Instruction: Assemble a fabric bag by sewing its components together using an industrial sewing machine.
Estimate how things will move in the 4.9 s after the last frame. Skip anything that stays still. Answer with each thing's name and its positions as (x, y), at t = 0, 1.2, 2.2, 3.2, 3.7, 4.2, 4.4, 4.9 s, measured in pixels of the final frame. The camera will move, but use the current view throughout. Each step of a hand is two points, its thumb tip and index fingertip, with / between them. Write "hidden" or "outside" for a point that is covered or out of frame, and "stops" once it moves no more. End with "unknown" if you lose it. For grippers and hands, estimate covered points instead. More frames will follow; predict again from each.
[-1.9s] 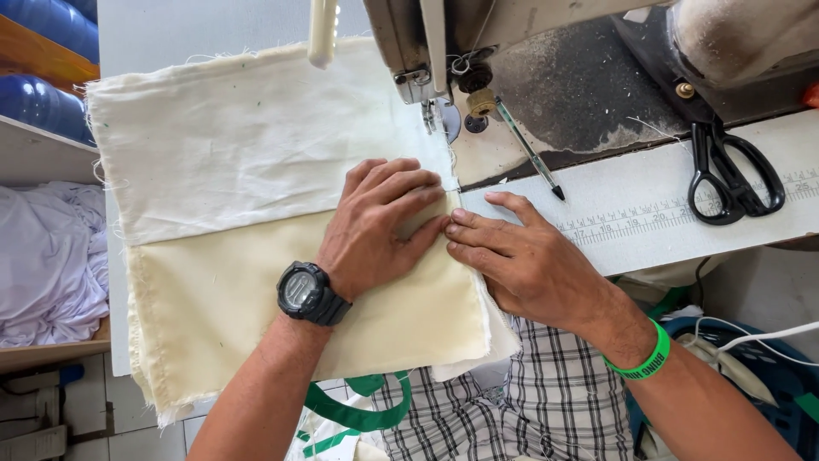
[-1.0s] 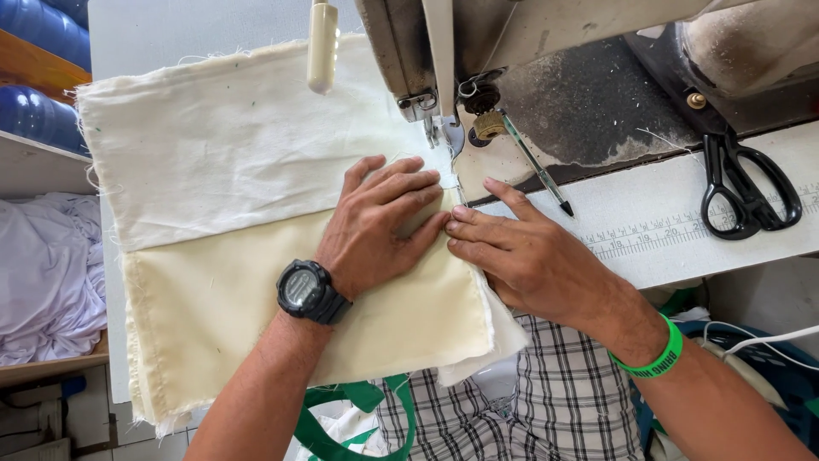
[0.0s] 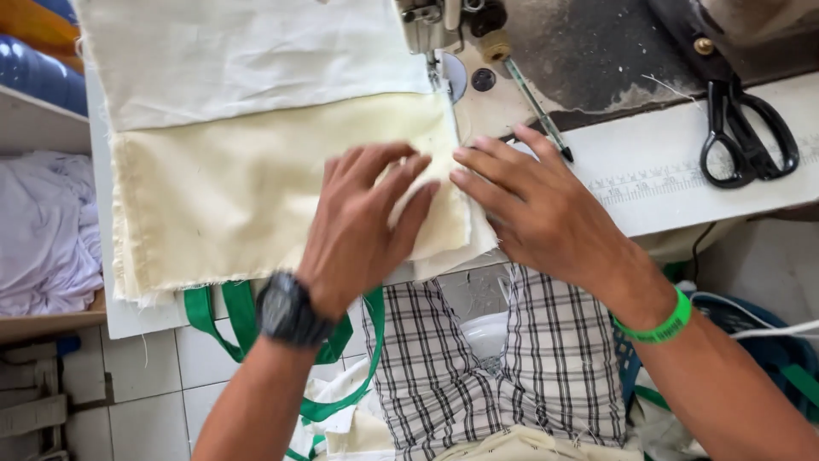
cream fabric bag with green handles: (275, 122) (292, 137) (299, 140) (300, 147) (296, 136) (306, 125) stops
left hand: (430, 181)/(429, 159) (392, 345)/(371, 335) (456, 270)/(460, 255) (477, 264)/(474, 252) (469, 263)/(466, 253) (469, 259)/(476, 246) (470, 259)/(475, 253) (463, 228)/(467, 215)
right hand: (479, 203)/(454, 171) (506, 240)/(472, 239) (506, 295)/(503, 263) (490, 298)/(489, 277) (489, 297)/(484, 265) (493, 291)/(481, 267) (498, 296)/(483, 267) (496, 301)/(484, 268)

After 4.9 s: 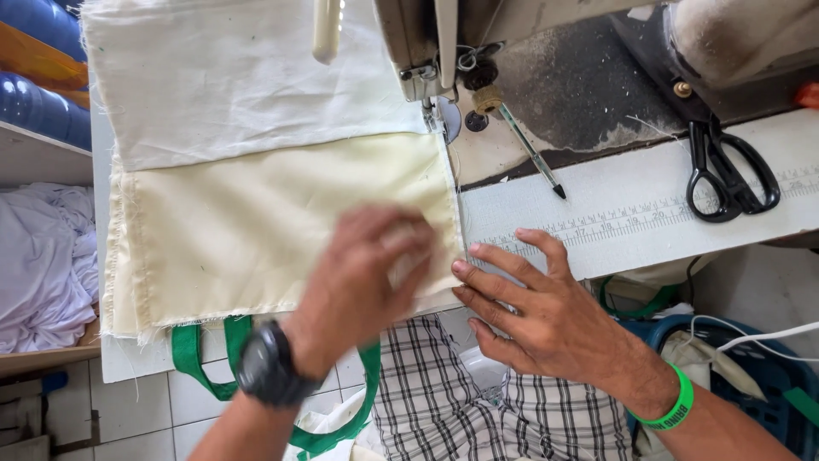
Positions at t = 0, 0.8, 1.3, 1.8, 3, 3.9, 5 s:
cream fabric bag with green handles: (279, 154) (262, 160) (267, 157) (261, 142) (265, 147) (276, 135) (280, 115)
left hand: (432, 248)/(436, 236) (404, 80)/(411, 90) (410, 75)/(406, 99) (373, 42)/(407, 21) (421, 93)/(424, 93) (425, 67)/(413, 79) (449, 211)/(453, 203)
right hand: (469, 319)/(456, 287) (465, 325)/(465, 303) (462, 323)/(466, 302) (453, 293)/(461, 268) (459, 284)/(472, 271) (465, 281)/(472, 252) (464, 247)/(465, 209)

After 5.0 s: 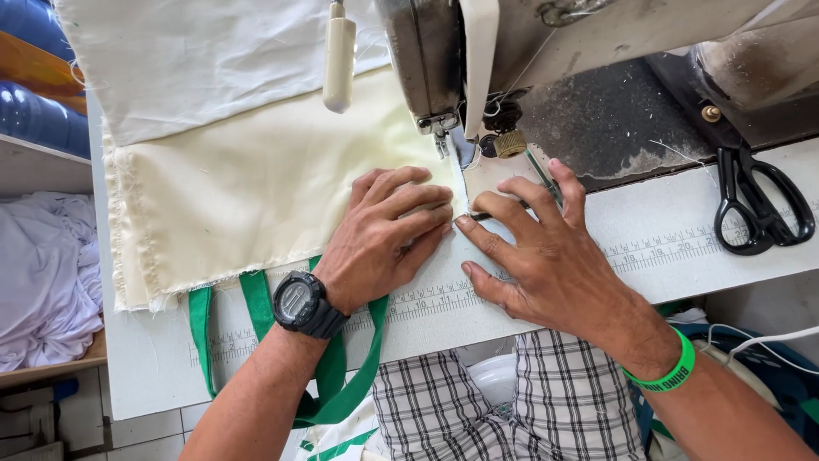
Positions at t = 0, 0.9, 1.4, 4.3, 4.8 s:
cream fabric bag with green handles: (262, 128) (252, 109) (231, 97) (148, 97) (176, 314)
black tailor's scissors: (732, 151) (732, 151) (732, 151) (732, 151) (705, 134)
left hand: (447, 227)/(451, 217) (441, 225)/(448, 204) (422, 196)/(433, 178) (337, 99)/(343, 51) (365, 245)/(349, 193)
right hand: (463, 264)/(464, 223) (461, 248)/(460, 206) (450, 225)/(449, 176) unknown

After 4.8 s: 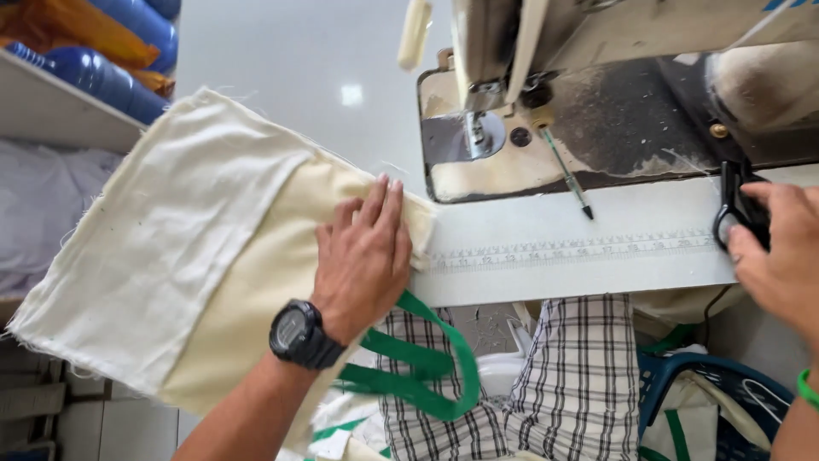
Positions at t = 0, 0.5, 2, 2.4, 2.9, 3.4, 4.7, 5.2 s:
cream fabric bag with green handles: (230, 262) (245, 290) (227, 292) (213, 293) (225, 409) (212, 329) (319, 296) (237, 375)
black tailor's scissors: (732, 169) (656, 294) (691, 142) (547, 128) stops
left hand: (404, 229)/(395, 182) (370, 221)/(347, 222) (317, 320)/(315, 301) (211, 347)/(206, 332) outside/(71, 440) (349, 140)/(289, 86) (143, 443)/(206, 301) outside
right hand: (736, 229)/(753, 187) (727, 371)/(702, 305) (696, 196)/(693, 164) (370, 325)/(384, 242) (308, 328)/(328, 321) (359, 354)/(355, 330) (473, 254)/(454, 240) (337, 338)/(320, 307)

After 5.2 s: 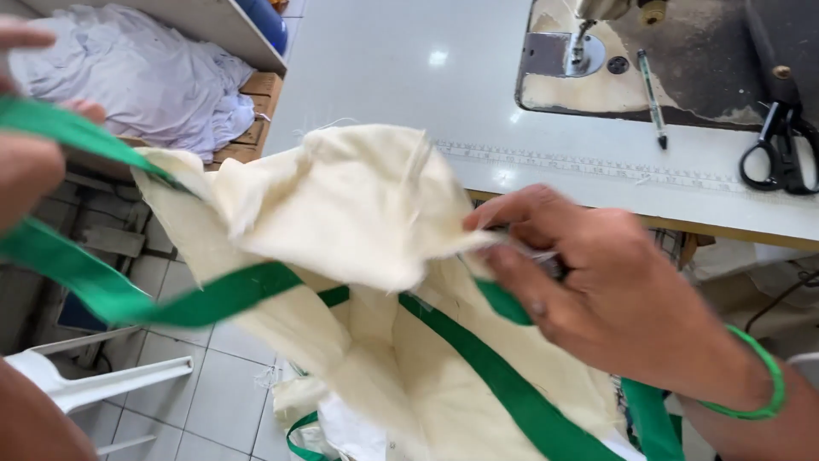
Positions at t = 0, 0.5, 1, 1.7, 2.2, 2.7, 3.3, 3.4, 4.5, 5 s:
cream fabric bag with green handles: (371, 269) (419, 211) (460, 209) (394, 312) (378, 316) (348, 222) (453, 261) (445, 260) (400, 145) (395, 149)
left hand: (70, 112)/(67, 49) (428, 16)/outside (504, 198)/(450, 181) (303, 386)/(306, 325) (239, 338)/(265, 288) (80, 253)/(55, 223) (323, 337)/(292, 219) (317, 373)/(292, 282) (261, 134)/(260, 102) (228, 68)/(244, 52)
right hand: (497, 254)/(480, 224) (507, 179)/(506, 189) (530, 173)/(526, 183) (498, 239)/(487, 237) (506, 315)/(515, 274) (576, 144)/(590, 144) (598, 130)/(587, 128) (610, 131)/(599, 130) (619, 193)/(619, 185) (532, 170)/(526, 157)

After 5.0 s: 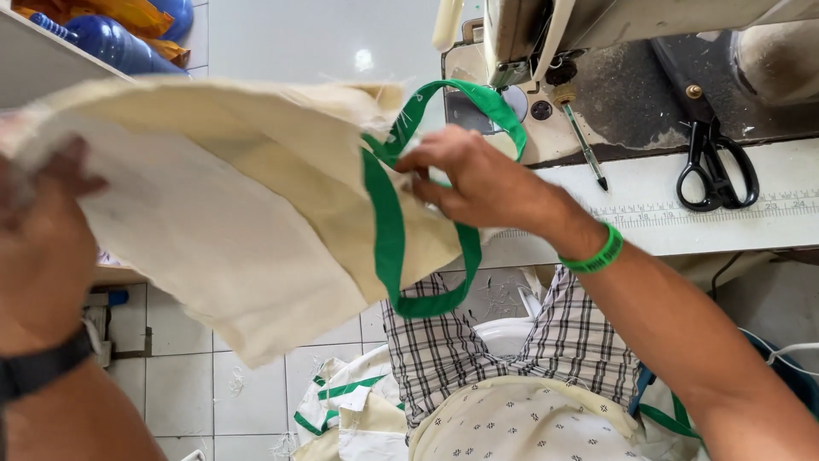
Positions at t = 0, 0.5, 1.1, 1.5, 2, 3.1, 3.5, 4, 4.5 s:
cream fabric bag with green handles: (269, 205) (215, 167) (277, 214) (296, 215) (304, 214) (285, 256) (291, 261) (320, 236) (344, 243)
left hand: (58, 173)/(76, 148) (58, 237)/(20, 222) (453, 169)/(383, 82) (390, 200)/(395, 183) (422, 175)/(400, 135) (239, 168)/(244, 139) (242, 129)/(253, 107) (457, 144)/(432, 141) (480, 162)/(473, 154)
right hand: (405, 191)/(398, 179) (428, 166)/(425, 174) (420, 237)/(397, 226) (471, 142)/(422, 95) (385, 321)/(365, 303) (401, 168)/(415, 150) (392, 203)/(419, 198) (485, 240)/(512, 216) (502, 248)/(495, 233)

